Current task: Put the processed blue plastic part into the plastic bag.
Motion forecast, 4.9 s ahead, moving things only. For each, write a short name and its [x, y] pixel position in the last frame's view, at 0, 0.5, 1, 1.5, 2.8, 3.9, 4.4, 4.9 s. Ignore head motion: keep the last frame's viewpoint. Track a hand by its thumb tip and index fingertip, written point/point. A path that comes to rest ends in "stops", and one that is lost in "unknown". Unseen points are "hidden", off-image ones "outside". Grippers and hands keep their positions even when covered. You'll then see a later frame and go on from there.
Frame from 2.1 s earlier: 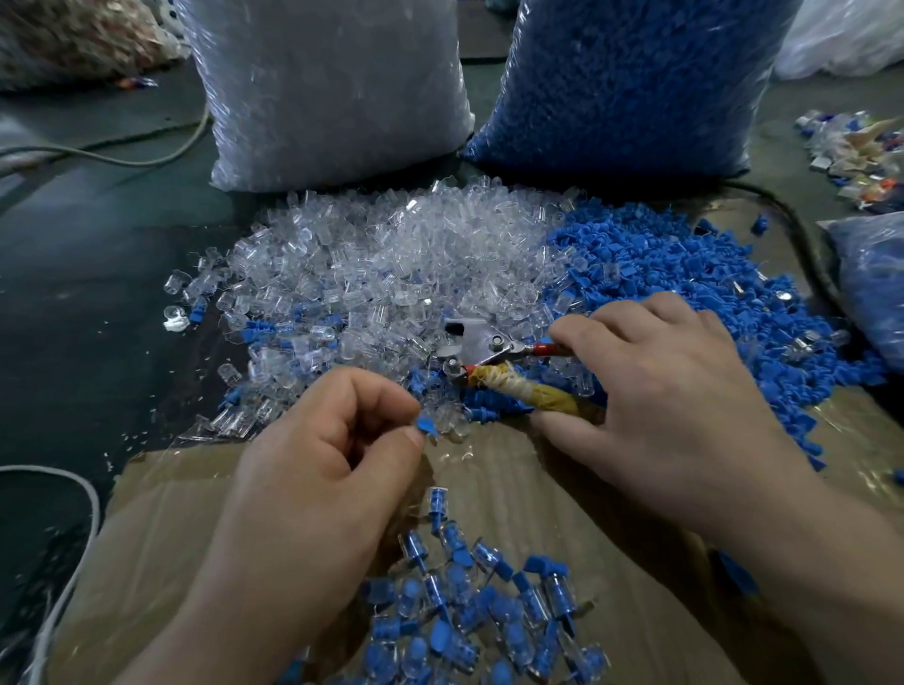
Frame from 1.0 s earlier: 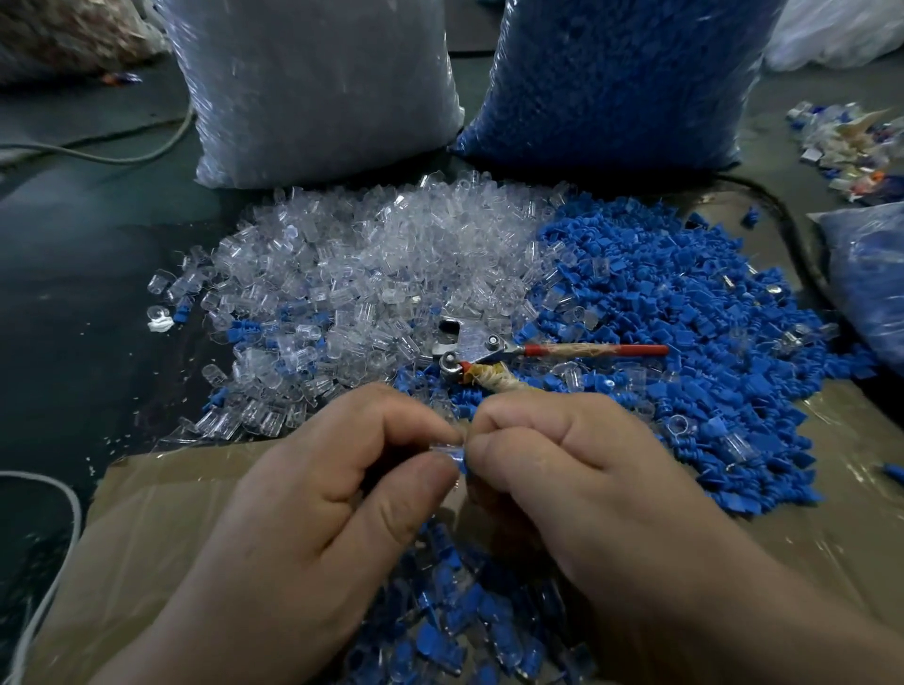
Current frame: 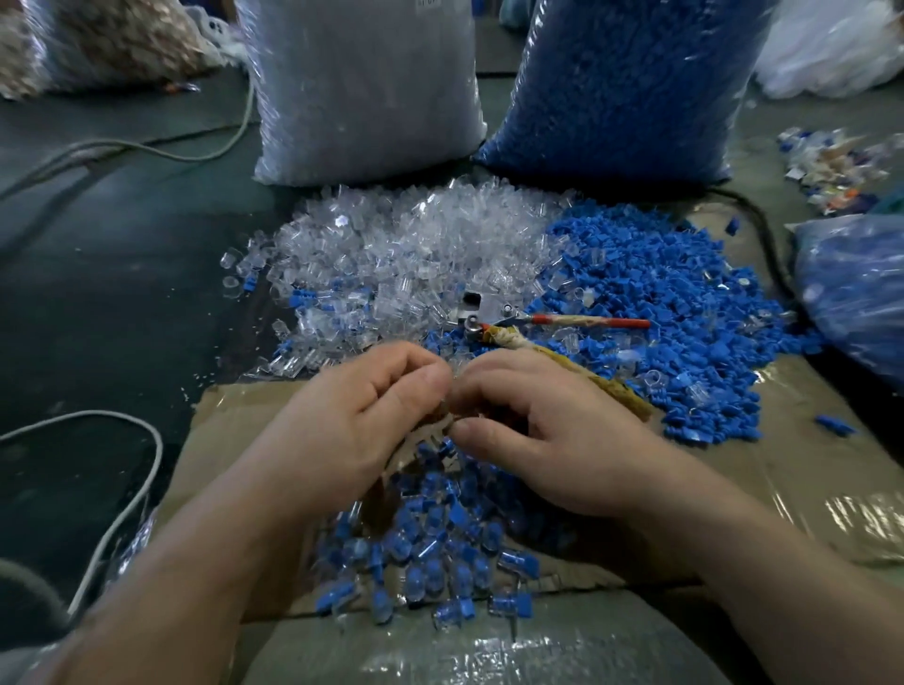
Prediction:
handful of assembled blue and clear parts: [466, 530] [479, 523] [466, 501] [467, 490] [457, 473] [550, 426] [574, 391] hidden
left hand: [450, 368]/[458, 386] outside/[391, 425] [489, 597]/[469, 385] [519, 507]/[475, 410] [494, 480]/[458, 433] [415, 438]/[429, 395] [423, 432]/[442, 407] unknown
right hand: [444, 420]/[442, 411] outside/[502, 423] [475, 623]/[454, 399] [447, 557]/[452, 386] [471, 511]/[465, 437] [509, 426]/[512, 411] [528, 394]/[537, 383] unknown

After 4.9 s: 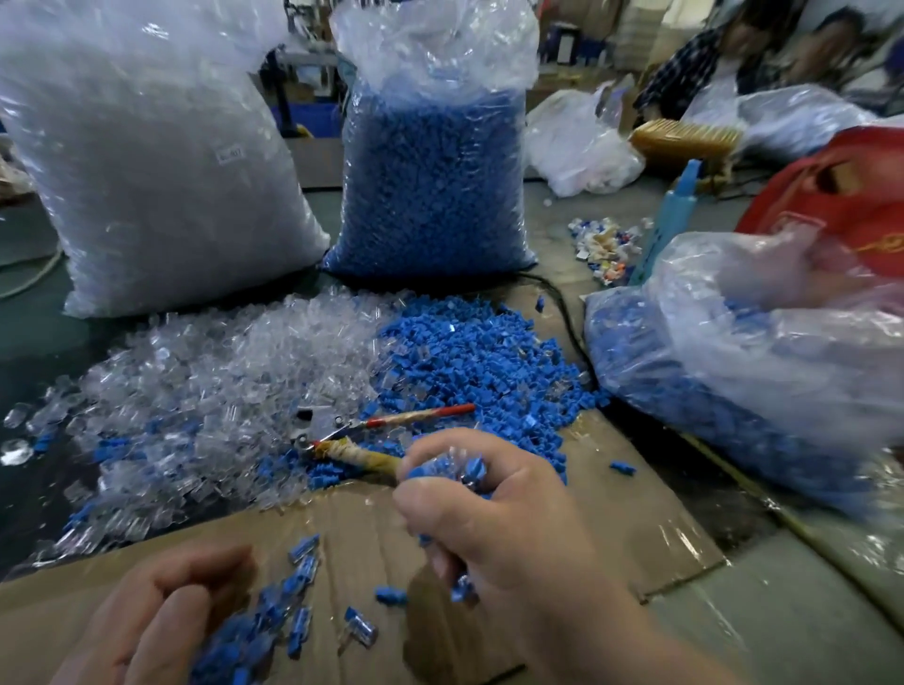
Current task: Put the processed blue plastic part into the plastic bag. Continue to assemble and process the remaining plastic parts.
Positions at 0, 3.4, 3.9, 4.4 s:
handful of assembled blue and clear parts: [266, 621] [249, 601] [257, 605] [338, 515]

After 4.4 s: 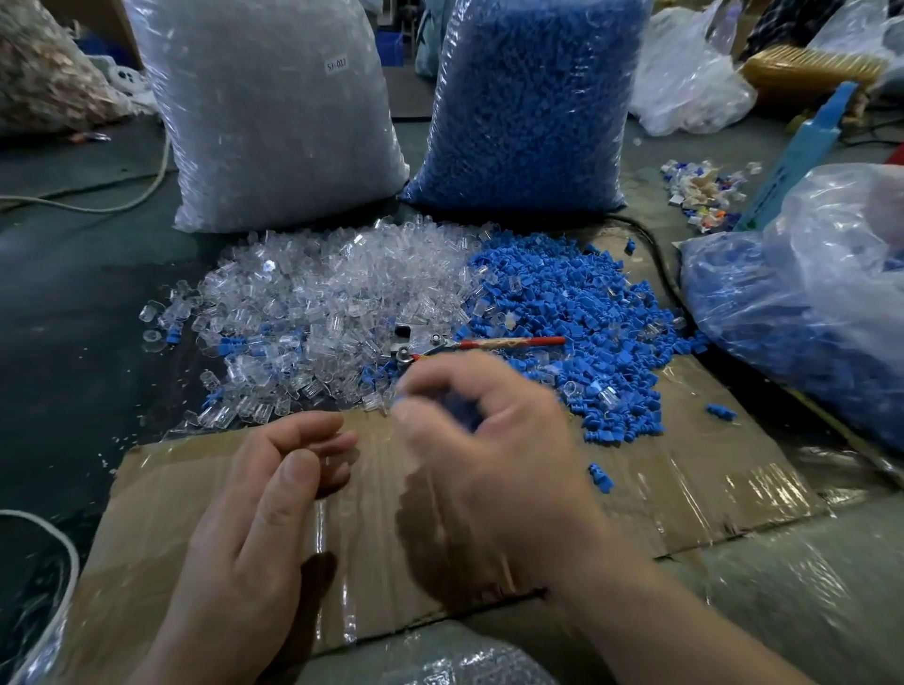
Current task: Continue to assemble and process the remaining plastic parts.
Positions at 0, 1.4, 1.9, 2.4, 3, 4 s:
handful of assembled blue and clear parts: [459, 410] [759, 296] hidden hidden hidden hidden
small blue plastic piece: hidden hidden hidden [481, 443] [430, 449] [422, 437]
small blue plastic piece: [599, 477] [599, 477] [599, 477] [599, 477] [586, 458] hidden
bunch of loose blue plastic pieces: hidden hidden hidden [624, 404] [624, 404] [601, 406]
right hand: [394, 409]/[387, 416] [757, 220]/[719, 230] [865, 211]/[872, 237] outside [575, 455]/[590, 439] [576, 425]/[579, 384]

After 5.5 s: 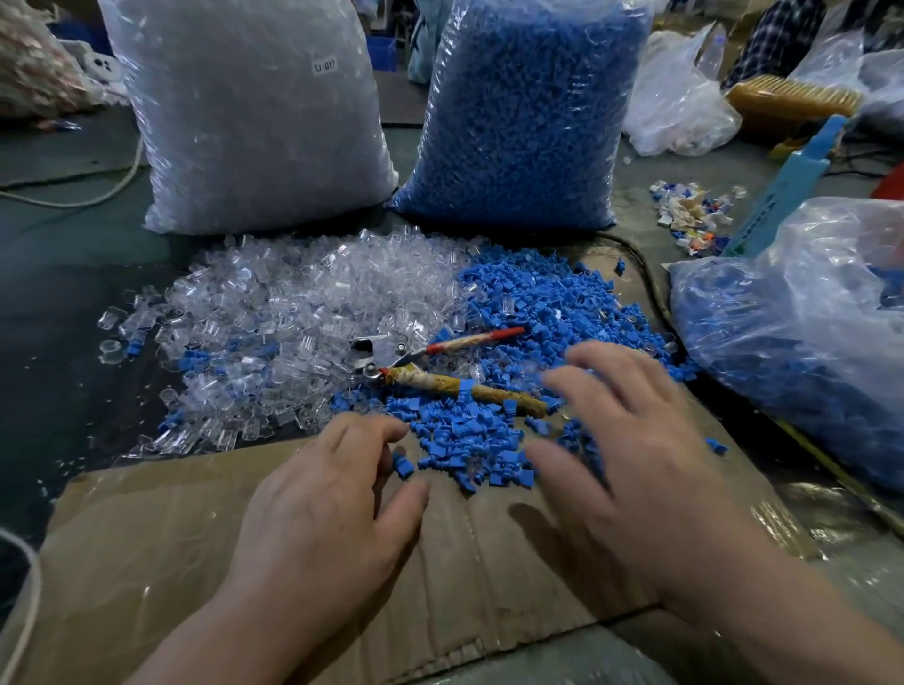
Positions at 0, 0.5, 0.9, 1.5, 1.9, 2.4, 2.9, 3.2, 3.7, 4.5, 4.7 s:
bunch of loose blue plastic pieces: [466, 438] [454, 430] [380, 410] stops
small blue and clear plastic part: hidden hidden hidden hidden hidden hidden [335, 394] [344, 398] [373, 413] [369, 422] [374, 423]
left hand: [431, 483]/[412, 434] [388, 444]/[392, 423] [360, 433]/[313, 384] [382, 449]/[343, 397] [372, 450]/[360, 422] [354, 436]/[352, 423] [331, 398]/[335, 386] [352, 411]/[345, 388] [373, 425]/[386, 403] [389, 441]/[366, 417] [388, 441]/[374, 415]
right hand: [527, 431]/[542, 381] [451, 553]/[471, 411] [363, 459]/[391, 359] [384, 484]/[438, 447] [396, 435]/[377, 403] [398, 410]/[395, 393] [400, 385]/[399, 386] [396, 396]/[390, 386] [370, 428]/[362, 397] [407, 410]/[405, 403] [403, 408]/[392, 404]

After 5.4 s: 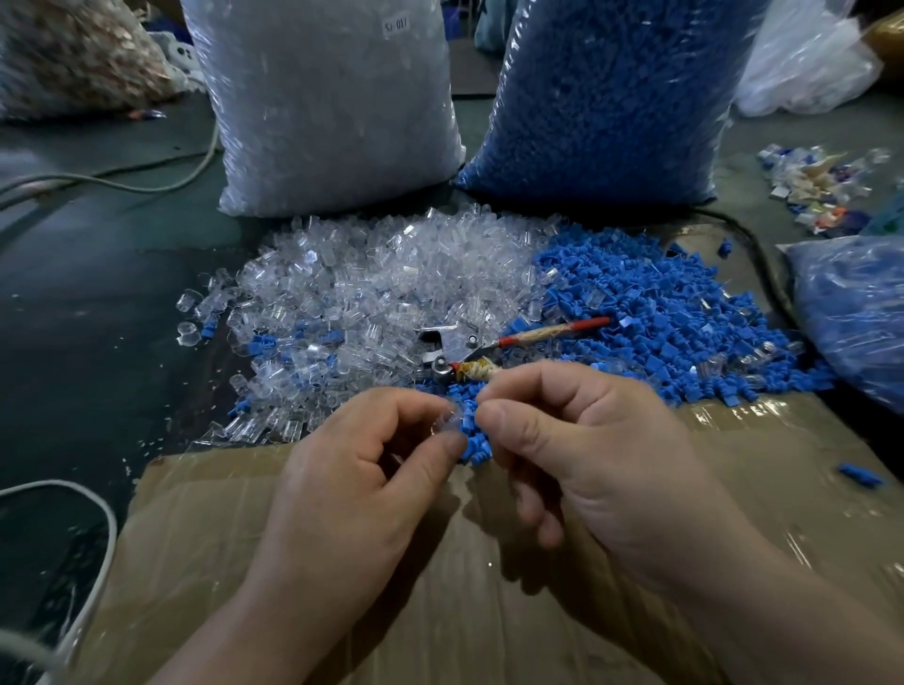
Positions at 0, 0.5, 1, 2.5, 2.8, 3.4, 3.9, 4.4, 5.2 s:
pliers with red and taped yellow handles: [494, 352] [494, 352] [494, 352] [494, 357] [499, 359] [523, 301] [508, 409] [501, 416] [508, 416]
small blue and clear plastic part: [451, 424] [452, 433] [452, 447] [438, 417] [430, 412] [420, 403] [416, 399] stops
left hand: [471, 431]/[457, 409] [461, 452]/[449, 432] [456, 470]/[456, 443] [453, 442]/[417, 431] [429, 430]/[411, 424] [441, 441]/[415, 405] [415, 426]/[405, 405] [433, 435]/[415, 410] [417, 427]/[410, 398]
right hand: [483, 419]/[475, 419] [470, 422]/[461, 434] [455, 447]/[455, 435] [519, 400]/[491, 295] [513, 395]/[511, 320] [518, 351]/[557, 312] [530, 459]/[515, 386] [521, 467]/[503, 385] [514, 461]/[509, 405]

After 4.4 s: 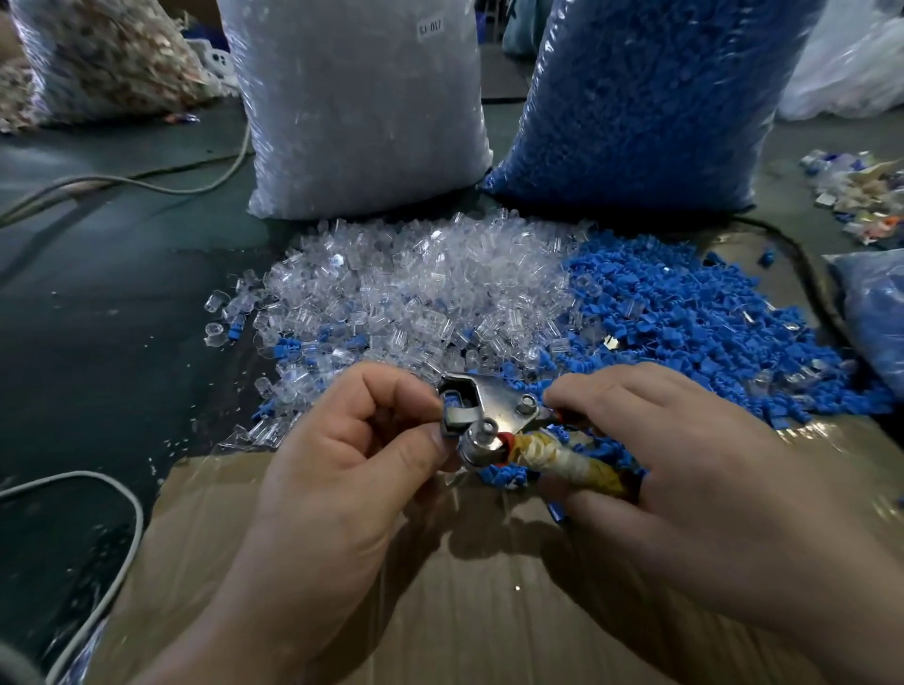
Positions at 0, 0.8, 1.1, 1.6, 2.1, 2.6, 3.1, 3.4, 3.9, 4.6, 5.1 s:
pliers with red and taped yellow handles: [537, 435] [545, 436] [564, 394] [579, 390] stops
small blue and clear plastic part: [451, 407] [449, 410] [429, 419] [469, 434] [481, 445] [484, 586] [502, 607] stops
small clear plastic cap: hidden hidden hidden hidden hidden hidden hidden [436, 438] [461, 435] [478, 444] [477, 442]
left hand: [465, 453]/[447, 426] [449, 444]/[441, 413] [424, 437]/[425, 429] [457, 441]/[467, 442] [474, 421]/[456, 480] [503, 576]/[497, 567] [474, 469]/[425, 404] [451, 466]/[444, 418] [445, 438]/[454, 422] [474, 448]/[484, 444] [499, 444]/[480, 431]
right hand: [558, 492]/[537, 401] [550, 483]/[542, 421] [555, 438]/[574, 367] [521, 415]/[540, 379] [494, 451]/[514, 472] [499, 525]/[531, 478] [486, 464]/[503, 458] [493, 459]/[505, 458] [502, 470]/[509, 467] [498, 451]/[489, 437] [488, 440]/[473, 428]

